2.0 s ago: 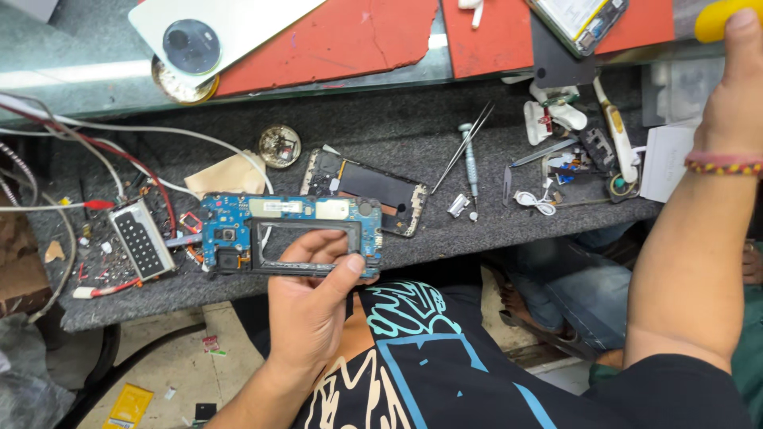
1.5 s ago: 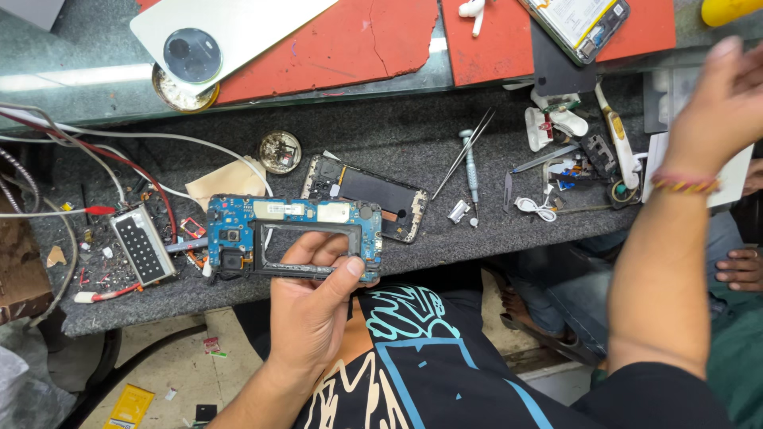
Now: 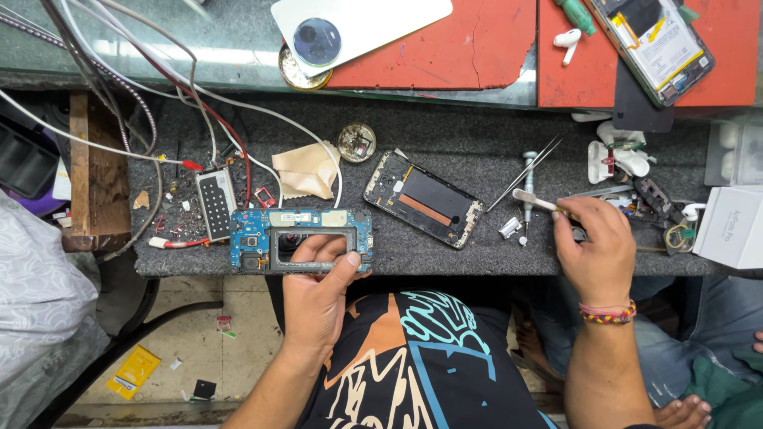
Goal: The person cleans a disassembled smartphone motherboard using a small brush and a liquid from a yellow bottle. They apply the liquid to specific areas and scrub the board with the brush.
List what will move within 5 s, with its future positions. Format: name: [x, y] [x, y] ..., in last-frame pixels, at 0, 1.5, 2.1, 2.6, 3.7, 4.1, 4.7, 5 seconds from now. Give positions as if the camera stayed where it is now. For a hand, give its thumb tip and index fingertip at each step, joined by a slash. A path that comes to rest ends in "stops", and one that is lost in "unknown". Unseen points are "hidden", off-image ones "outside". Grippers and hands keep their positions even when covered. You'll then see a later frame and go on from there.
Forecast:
blue smartphone motherboard: [302, 238] [271, 244] [381, 241] [386, 240] [388, 231] [391, 229] [404, 228] [403, 221]
yellow and white toothbrush: [553, 209] [562, 220] [455, 260] [459, 251] [464, 247] [470, 248] [528, 236] [518, 252]
left hand: [353, 258]/[344, 230] [320, 261]/[307, 228] [405, 270]/[414, 232] [412, 267]/[422, 232] [422, 265]/[430, 229] [428, 265]/[433, 227] [434, 271]/[438, 225] [444, 266]/[437, 226]
right hand: [558, 215]/[562, 208] [549, 229]/[572, 213] [447, 278]/[442, 251] [451, 260]/[451, 241] [456, 254]/[454, 242] [459, 256]/[458, 242] [514, 262]/[493, 248] [472, 290]/[479, 251]

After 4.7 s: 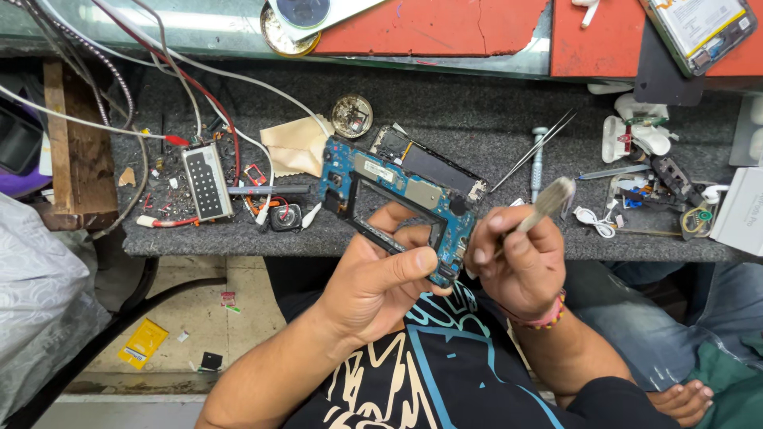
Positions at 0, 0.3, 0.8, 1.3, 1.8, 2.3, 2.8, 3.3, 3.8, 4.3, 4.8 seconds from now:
blue smartphone motherboard: [397, 209] [397, 201] [405, 212] [391, 228] [374, 235] [385, 231] [399, 232] [379, 225] [408, 192] [354, 196] [481, 190]
yellow and white toothbrush: [531, 219] [520, 239] [516, 281] [466, 258] [464, 256] [480, 259] [503, 243] [460, 254] [520, 217] [473, 194] [392, 137]
left hand: [428, 255]/[435, 205] [439, 250]/[434, 206] [395, 225]/[429, 180] [379, 270]/[408, 176] [387, 289]/[395, 184] [371, 272]/[405, 184] [354, 259]/[423, 194] [392, 257]/[402, 188] [434, 248]/[417, 211] [400, 209]/[408, 191] [439, 213]/[429, 133]
right hand: [515, 245]/[494, 229] [469, 275]/[477, 233] [469, 257]/[484, 220] [468, 275]/[463, 250] [468, 273]/[460, 249] [480, 275]/[469, 251] [502, 260]/[490, 231] [455, 262]/[472, 235] [495, 215]/[495, 211] [472, 191]/[492, 144] [471, 212]/[486, 175]

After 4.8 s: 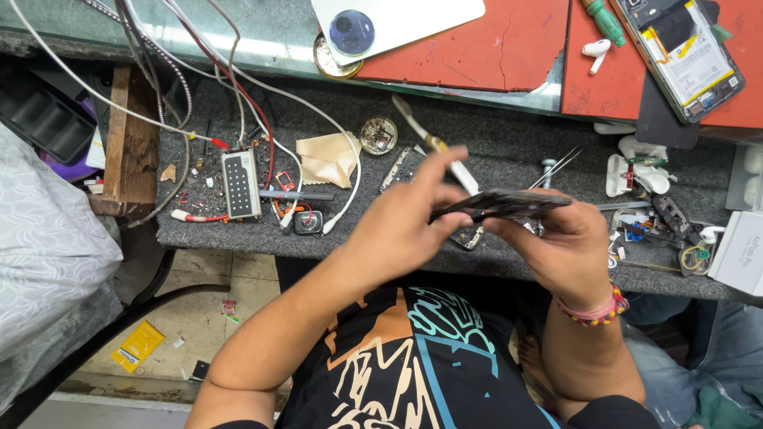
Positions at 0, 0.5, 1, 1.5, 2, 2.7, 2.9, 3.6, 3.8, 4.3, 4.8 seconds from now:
blue smartphone motherboard: [501, 205] [628, 266] [622, 183] [631, 207] [549, 238] [497, 205] [456, 197] [394, 180] [379, 174] [331, 169] [318, 165]
yellow and white toothbrush: [436, 145] [482, 151] [482, 151] [482, 151] [482, 151] [482, 151] [482, 151] [465, 158] [483, 186] [476, 284] [449, 270]
left hand: [461, 224]/[457, 153] [344, 121]/[442, 105] [481, 102]/[492, 69] [540, 56]/[516, 22] [417, 115]/[524, 127] [484, 198]/[530, 199] [455, 202]/[487, 185] [379, 160]/[413, 142] [365, 166]/[399, 132] [335, 199]/[344, 109] [319, 208]/[339, 119]
right hand: [490, 225]/[506, 192] [536, 223]/[553, 210] [588, 206]/[599, 202] [617, 226]/[633, 215] [570, 246]/[582, 232] [499, 226]/[498, 212] [509, 199]/[511, 184] [492, 190]/[489, 168] [531, 213]/[513, 201] [517, 301]/[495, 280] [482, 297]/[477, 273]

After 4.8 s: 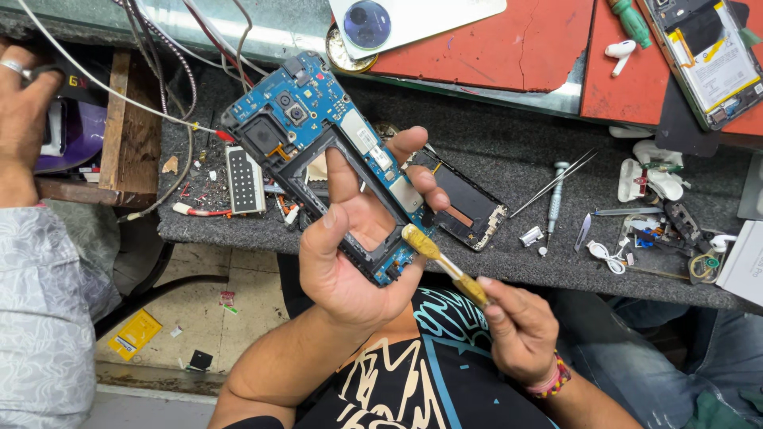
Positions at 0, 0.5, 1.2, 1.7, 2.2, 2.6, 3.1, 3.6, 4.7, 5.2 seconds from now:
blue smartphone motherboard: [330, 167] [327, 165] [361, 184] [344, 201] [378, 185] [394, 177] [374, 210] [335, 225] [438, 268] [430, 271]
yellow and white toothbrush: [460, 278] [461, 270] [514, 247] [612, 36] [529, 205] [539, 204] [565, 257] [538, 292] stops
metal tweezers: [553, 182] [553, 182] [553, 182] [553, 182] [553, 182] [553, 182] [553, 182] [553, 182] [619, 366] [618, 388]
left hand: [331, 212]/[351, 119] [330, 210]/[350, 121] [329, 186]/[375, 131] [329, 194]/[360, 152] [375, 178]/[397, 150] [413, 182]/[414, 144] [394, 222]/[387, 167] [361, 233]/[349, 176] [433, 260]/[449, 223] [434, 272]/[443, 216]
right hand: [489, 303]/[484, 278] [487, 305]/[485, 282] [531, 291]/[523, 263] [586, 95]/[592, 67] [525, 199]/[527, 184] [522, 192]/[530, 178] [534, 242]/[542, 232] [560, 234]/[561, 218] [567, 351]/[640, 327] [553, 357]/[648, 353]

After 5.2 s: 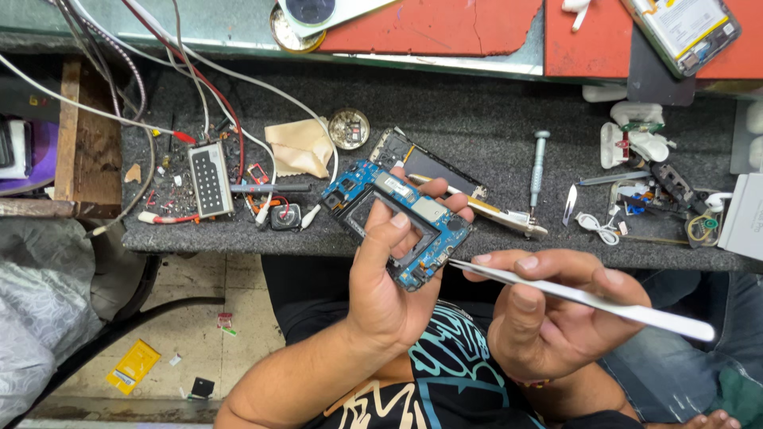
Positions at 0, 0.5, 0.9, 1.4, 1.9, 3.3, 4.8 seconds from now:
blue smartphone motherboard: [396, 223] [353, 212] [358, 212] [372, 206] [377, 214] [335, 234] [340, 216]
yellow and white toothbrush: [479, 206] [479, 206] [435, 193] [462, 235] [442, 226] [488, 276] [475, 270]
metal tweezers: [581, 298] [544, 198] [469, 131] stops
left hand: [397, 219]/[407, 168] [355, 215]/[362, 155] [342, 200]/[369, 168] [356, 185]/[393, 162] [362, 193]/[393, 163] [388, 270]/[315, 167] [358, 241]/[339, 153]
right hand: [525, 291]/[615, 269] [522, 224]/[514, 179] [438, 200]/[437, 172] [466, 241]/[470, 215] [454, 245]/[459, 229] [449, 280]/[437, 273] [437, 275]/[432, 274]

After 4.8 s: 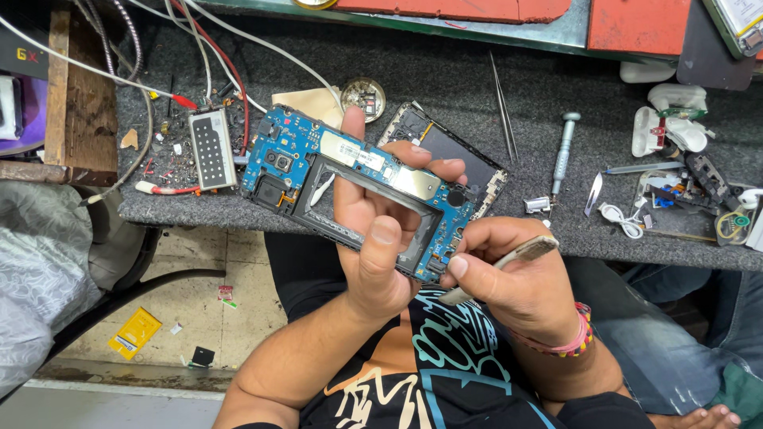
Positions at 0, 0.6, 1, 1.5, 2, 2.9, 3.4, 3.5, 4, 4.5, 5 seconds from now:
blue smartphone motherboard: [358, 194] [354, 201] [357, 194] [367, 191] [382, 188] [386, 184] [403, 195] [401, 195] [390, 198] stops
yellow and white toothbrush: [507, 261] [506, 257] [509, 251] [511, 246] [516, 247] [528, 254] [507, 245] [499, 244] [454, 216] stops
left hand: [382, 223]/[359, 124] [400, 245]/[349, 131] [392, 232]/[358, 126] [397, 221]/[371, 126] [394, 199]/[392, 124] [357, 164]/[398, 124] [365, 164]/[418, 145] [366, 164]/[417, 145] [367, 173]/[400, 150] stops
right hand: [458, 263]/[451, 261] [458, 261]/[461, 265] [467, 247]/[458, 247] [465, 243]/[461, 250] [470, 246]/[467, 251] [493, 243]/[491, 244] [540, 241]/[509, 224] [518, 234]/[506, 225] [457, 233]/[467, 207] [450, 236]/[471, 211] [439, 243]/[462, 220]

